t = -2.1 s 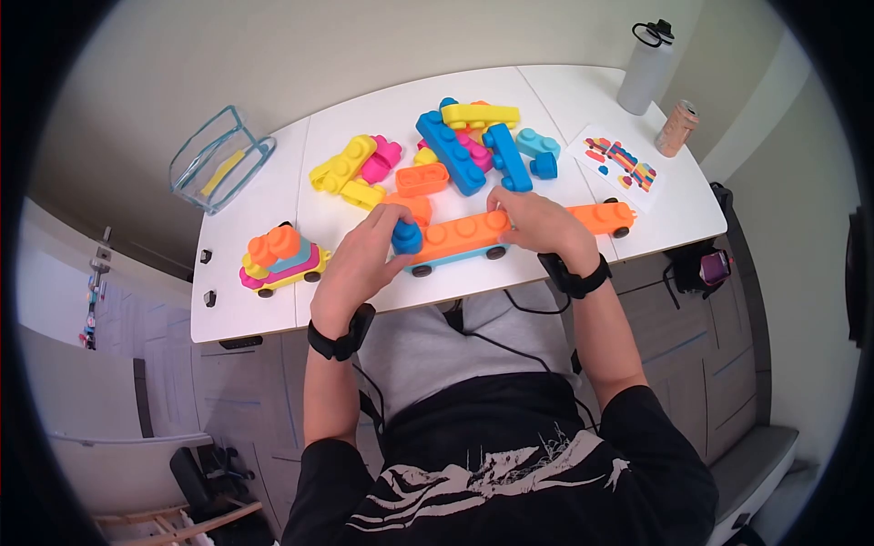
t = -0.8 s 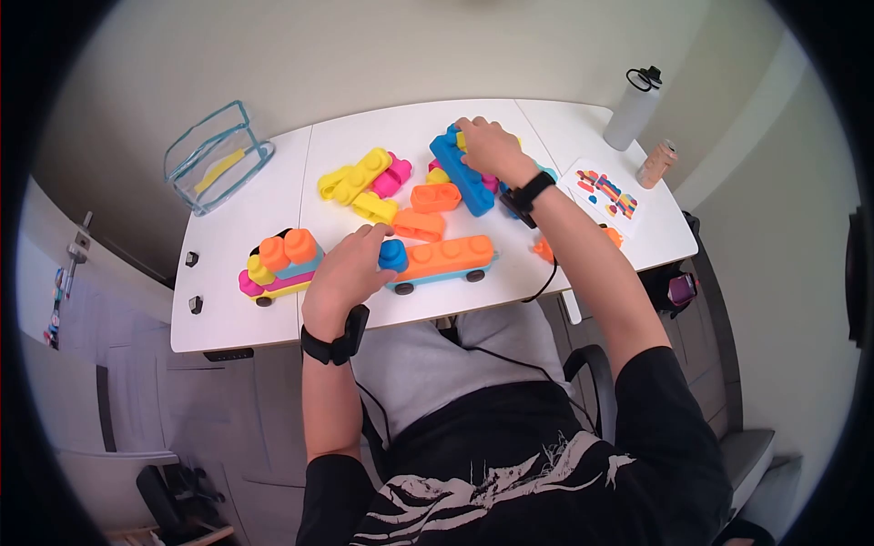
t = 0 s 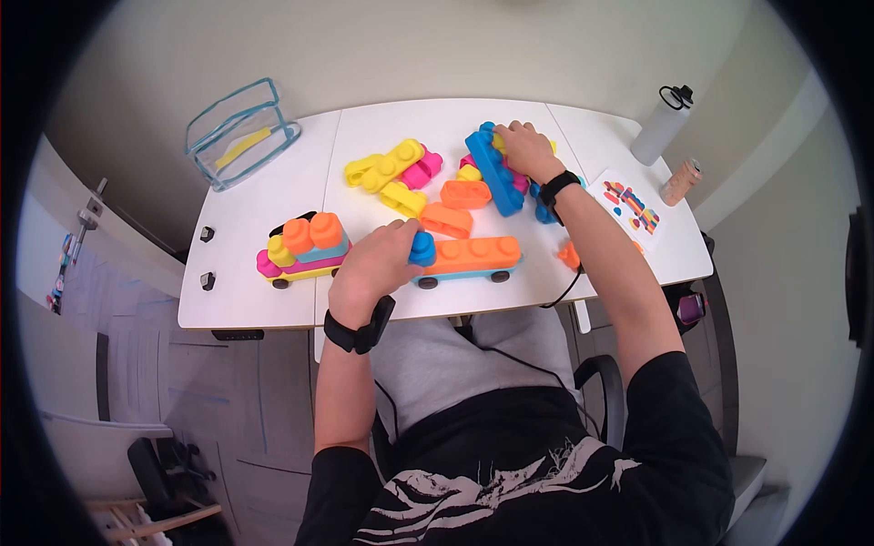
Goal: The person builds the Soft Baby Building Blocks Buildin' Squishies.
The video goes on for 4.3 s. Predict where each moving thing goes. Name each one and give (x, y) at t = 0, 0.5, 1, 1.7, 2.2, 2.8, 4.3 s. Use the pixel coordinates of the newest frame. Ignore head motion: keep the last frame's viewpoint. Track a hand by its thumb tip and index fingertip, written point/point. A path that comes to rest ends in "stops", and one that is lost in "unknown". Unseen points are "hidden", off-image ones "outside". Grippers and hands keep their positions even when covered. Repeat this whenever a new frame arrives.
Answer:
light blue wheeled train car with orange and blue blocks: (464, 262) (462, 263) (468, 261) (468, 268) (474, 266) (501, 267) (512, 263)
yellow three-stud block: (392, 162) (388, 167) (387, 166) (492, 237) (491, 236) (513, 242) (518, 240)
left hand: (415, 267)/(415, 232) (407, 265)/(409, 234) (415, 261)/(420, 225) (421, 261)/(421, 229) (428, 258)/(466, 199) (459, 263)/(482, 206) (440, 164)/(420, 139)
right hand: (509, 146)/(495, 128) (425, 159)/(398, 144) (416, 147)/(403, 139) (528, 245)/(527, 219) (528, 248)/(513, 220) (547, 251)/(531, 224) (555, 250)/(542, 227)

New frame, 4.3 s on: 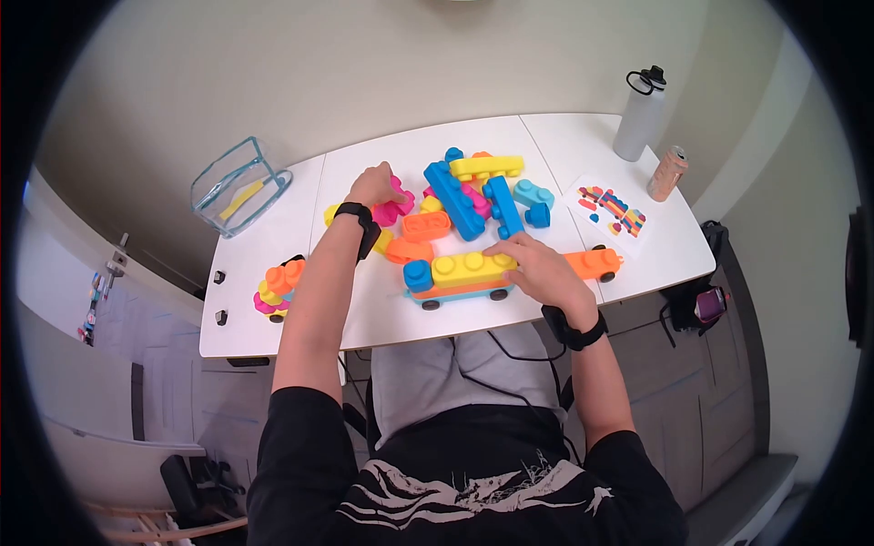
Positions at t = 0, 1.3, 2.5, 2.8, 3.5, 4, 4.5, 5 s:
light blue wheeled train car with orange and blue blocks: (462, 289) (438, 298) (412, 302) (409, 302) (413, 302) (414, 301) (412, 303) (407, 302)
yellow three-stud block: (471, 266) (458, 273) (430, 278) (427, 279) (422, 286) (422, 287) stops
pink two-stud block: (400, 195) (403, 268) (384, 273) (383, 274) (382, 273) (387, 271) (382, 272) (375, 273)
pink two-stud block: (477, 199) (477, 199) (473, 193) (479, 195) (433, 257) (431, 259) stops
left hand: (406, 198)/(387, 176) (402, 282)/(404, 244) (376, 286)/(377, 249) (376, 288)/(375, 249) (375, 284)/(377, 247) (383, 282)/(381, 249) (379, 284)/(377, 249) (372, 285)/(369, 249)
right hand: (506, 272)/(490, 251) (487, 277)/(468, 255) (483, 197)/(477, 193) (487, 196)/(484, 186) (463, 255)/(441, 239) (444, 266)/(421, 240) (445, 261)/(435, 233) (473, 222)/(485, 203)

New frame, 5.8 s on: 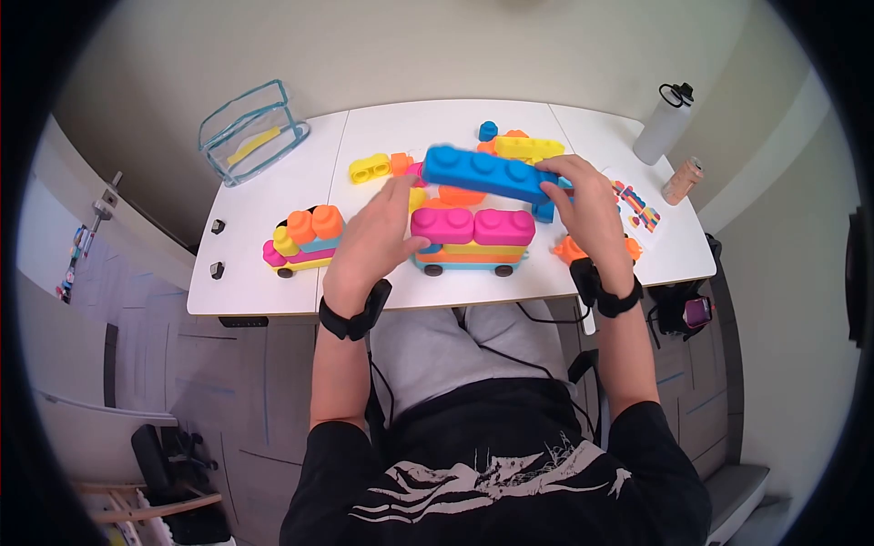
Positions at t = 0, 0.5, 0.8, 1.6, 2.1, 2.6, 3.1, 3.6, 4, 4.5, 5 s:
light blue wheeled train car with orange and blue blocks: (470, 261) (471, 262) (470, 262) (500, 260) (513, 257) (518, 256) (516, 259) (511, 260) (508, 261) (491, 260) (483, 261)
yellow three-stud block: (483, 250) (484, 251) (483, 251) (513, 250) (524, 248) (529, 247) (526, 249) (522, 250) (520, 250) (501, 250) (493, 250)
pink two-stud block: (442, 225) (444, 232) (442, 235) (472, 236) (483, 236) (487, 235) (484, 237) (482, 238) (479, 238) (458, 239) (450, 239)
pink two-stud block: (504, 227) (505, 235) (503, 237) (530, 239) (536, 238) (537, 239) (535, 239) (533, 239) (532, 239) (512, 239) (504, 239)
blue four-stud block: (492, 173) (482, 206) (474, 208) (497, 214) (505, 213) (506, 214) (507, 216) (506, 217) (504, 217) (483, 215) (475, 215)
small orange one-stud block: (400, 164) (400, 164) (400, 164) (400, 164) (404, 162) (422, 124) (460, 186) (455, 195) (458, 202) (433, 200) (425, 200)
yellow wheeled train engine with stacked blocks: (303, 243) (303, 243) (303, 243) (303, 243) (303, 243) (303, 243) (303, 243) (303, 243) (303, 243) (330, 245) (374, 248)
left hand: (422, 239)/(416, 176) (421, 253)/(436, 170) (418, 259)/(434, 173) (415, 223)/(439, 166) (398, 148)/(399, 144) (413, 128)/(417, 108) (450, 202)/(447, 158) (451, 212)/(445, 176) (440, 225)/(443, 175) (335, 241)/(340, 217) (380, 242)/(382, 202)
right hand: (544, 180)/(542, 162) (537, 201)/(530, 185) (527, 212)/(520, 197) (550, 216)/(543, 204) (557, 216)/(549, 208) (555, 216)/(549, 207) (553, 216)/(546, 208) (552, 217)/(545, 208) (550, 215)/(545, 208) (531, 216)/(522, 205) (525, 217)/(515, 203)

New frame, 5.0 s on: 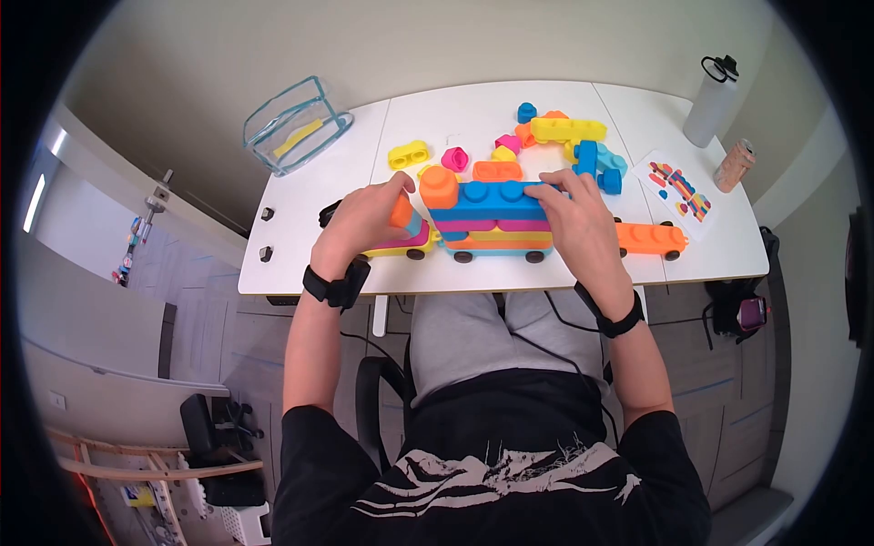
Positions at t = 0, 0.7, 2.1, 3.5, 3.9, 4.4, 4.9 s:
light blue wheeled train car with orange and blue blocks: (498, 247) (500, 247) (387, 252) (370, 242) stops
yellow three-stud block: (509, 236) (508, 236) (387, 242) (380, 241) stops
pink two-stud block: (466, 225) (464, 225) (338, 232) hidden (326, 231) stops
pink two-stud block: (523, 225) (522, 225) (390, 228) (374, 228) stops
blue four-stud block: (489, 201) (486, 201) (360, 211) (348, 208) stops
small orange one-stud block: (438, 187) (436, 187) (306, 204) (297, 204) stops
yellow wheeled train engine with stacked blocks: (396, 233) (403, 237) (313, 241) (294, 242) stops
orange wheeled base: (646, 239) (646, 239) (653, 240) (546, 234) (537, 232) stops
left hand: (405, 228)/(406, 189) (410, 231)/(414, 194) (313, 243)/(304, 204) (437, 220)/(432, 195) (452, 213)/(450, 186) (444, 223)/(443, 194) (464, 236)/(466, 207)
right hand: (546, 201)/(534, 187) (547, 203)/(533, 188) (604, 238)/(611, 212) (566, 251)/(561, 219) (618, 211)/(618, 189) (602, 171)/(608, 155) (573, 182)/(597, 161)

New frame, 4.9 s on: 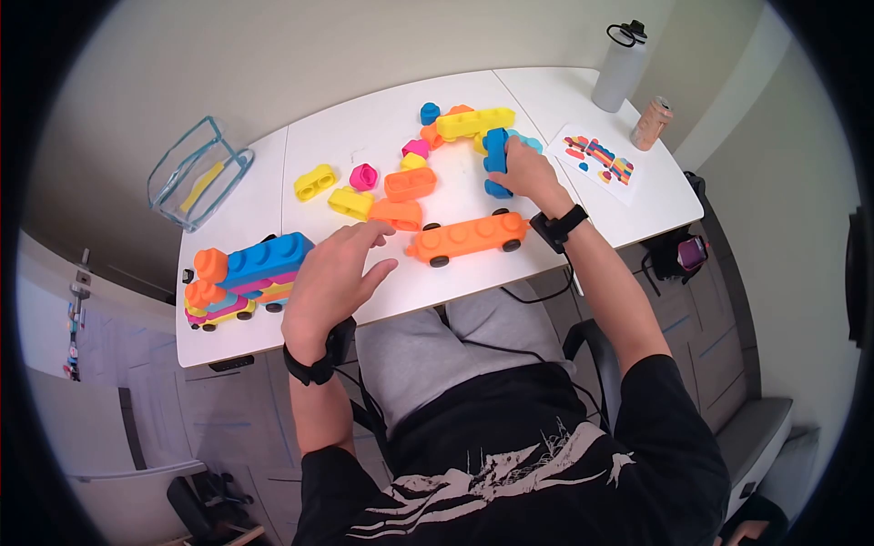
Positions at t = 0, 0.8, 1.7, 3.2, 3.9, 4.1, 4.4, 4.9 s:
orange wheeled base: (468, 238) (468, 238) (475, 243) (459, 247) (449, 252) (449, 251) (459, 253) (485, 246)
blue three-stud block: (497, 162) (459, 214) (458, 228) (442, 238) (434, 240) (433, 241) (445, 239) (472, 231)
small yellow one-stud block: (479, 143) (479, 143) (479, 143) (480, 150) (491, 226) (489, 225) (499, 225) (528, 218)
left hand: (390, 260)/(386, 229) (404, 238)/(405, 193) (432, 243)/(429, 209) (422, 260)/(439, 224) (407, 269)/(413, 235) (408, 268)/(415, 234) (413, 261)/(421, 230) (394, 186)/(390, 173)
right hand: (490, 174)/(511, 148) (479, 213)/(471, 177) (513, 226)/(502, 206) (482, 151)/(483, 129) (500, 224)/(493, 208) (498, 223)/(491, 207) (504, 227)/(496, 210) (534, 223)/(522, 194)

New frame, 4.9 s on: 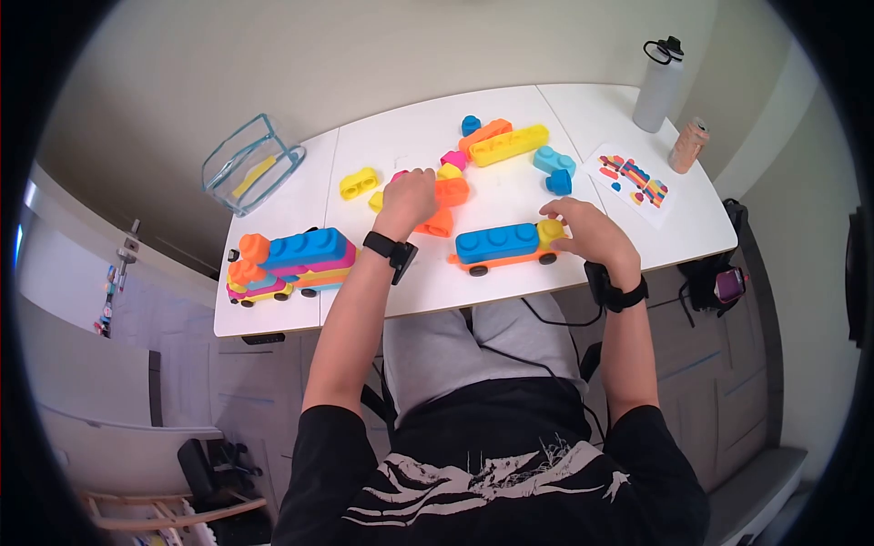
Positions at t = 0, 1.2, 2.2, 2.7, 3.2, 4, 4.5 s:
orange wheeled base: (508, 257) (511, 258) (514, 258) (513, 258) (482, 262) (493, 262) (505, 259)
blue three-stud block: (497, 242) (495, 244) (495, 244) (507, 253) (476, 258) (482, 257) (493, 256)
small yellow one-stud block: (552, 233) (552, 247) (553, 248) (549, 248) (512, 253) (535, 250) (546, 250)
orange two-stud block: (449, 191) (538, 227) (540, 226) (532, 228) (497, 233) (524, 230) (535, 229)
orange two-stud block: (436, 221) (436, 221) (461, 204) (492, 235) (454, 241) (468, 237) (477, 236)
left hand: (429, 193)/(427, 181) (473, 245)/(471, 226) (465, 211)/(458, 184) (496, 243)/(505, 208) (454, 251)/(461, 219) (406, 211)/(410, 186) (395, 208)/(400, 194)
right hand: (556, 239)/(546, 209) (550, 237)/(541, 213) (557, 235)/(547, 205) (551, 235)/(538, 207) (532, 198)/(526, 162) (536, 221)/(531, 190) (549, 234)/(538, 208)

